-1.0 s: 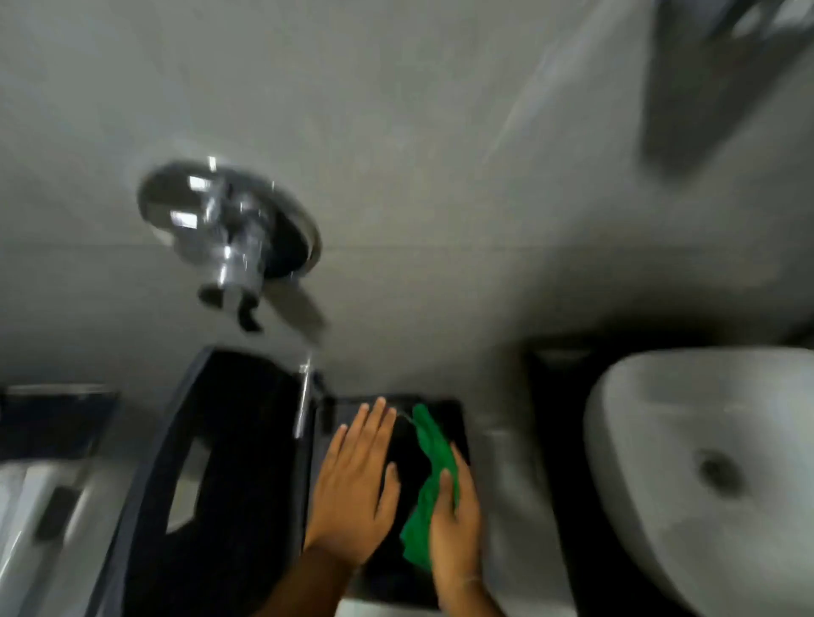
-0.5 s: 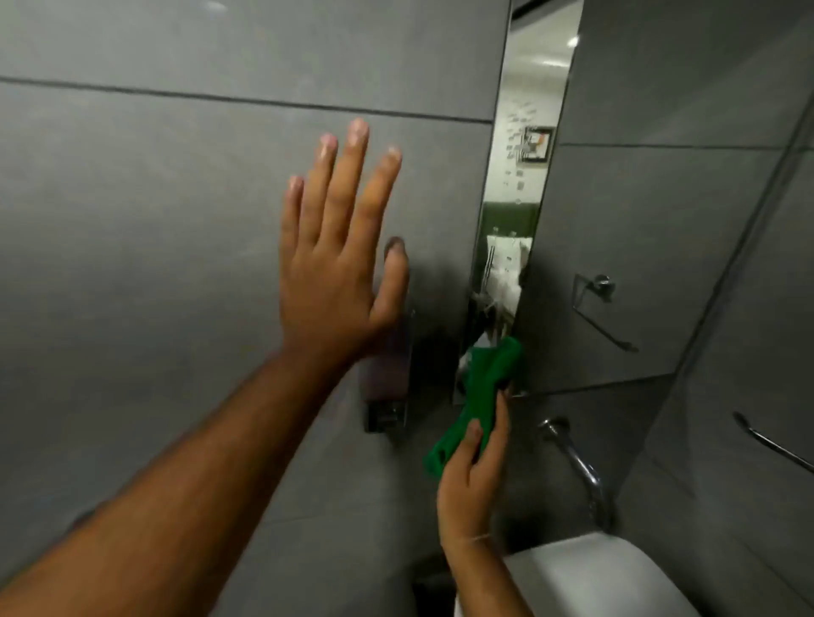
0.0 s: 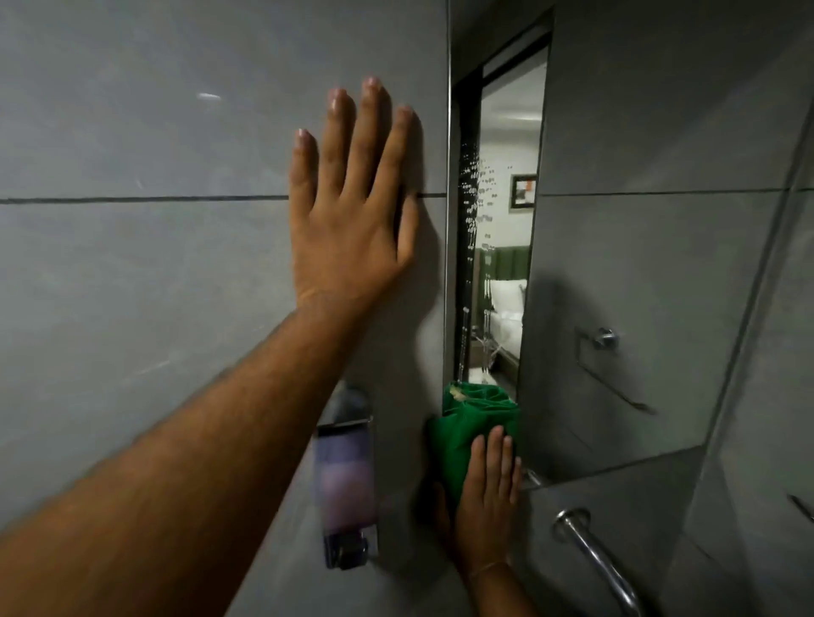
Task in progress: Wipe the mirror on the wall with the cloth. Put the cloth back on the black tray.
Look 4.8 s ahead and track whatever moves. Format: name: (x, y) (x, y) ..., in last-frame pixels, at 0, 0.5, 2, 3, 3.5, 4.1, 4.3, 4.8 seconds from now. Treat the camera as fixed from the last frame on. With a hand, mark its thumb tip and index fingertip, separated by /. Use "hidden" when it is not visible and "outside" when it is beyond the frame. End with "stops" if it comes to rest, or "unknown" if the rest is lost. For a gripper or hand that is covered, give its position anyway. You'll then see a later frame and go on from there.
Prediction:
green cloth: (474, 433) (491, 183) (790, 81) (702, 415) outside (199, 489) outside outside
left hand: (408, 193)/(385, 103) (403, 196)/(387, 100) (410, 202)/(389, 107) (403, 203)/(390, 106) (252, 153)/(216, 15) outside/(101, 596) outside outside
right hand: (449, 467)/(485, 427) (456, 212)/(510, 151) (781, 95)/outside (710, 440)/(728, 421) (761, 180)/outside (231, 570)/(229, 493) outside outside

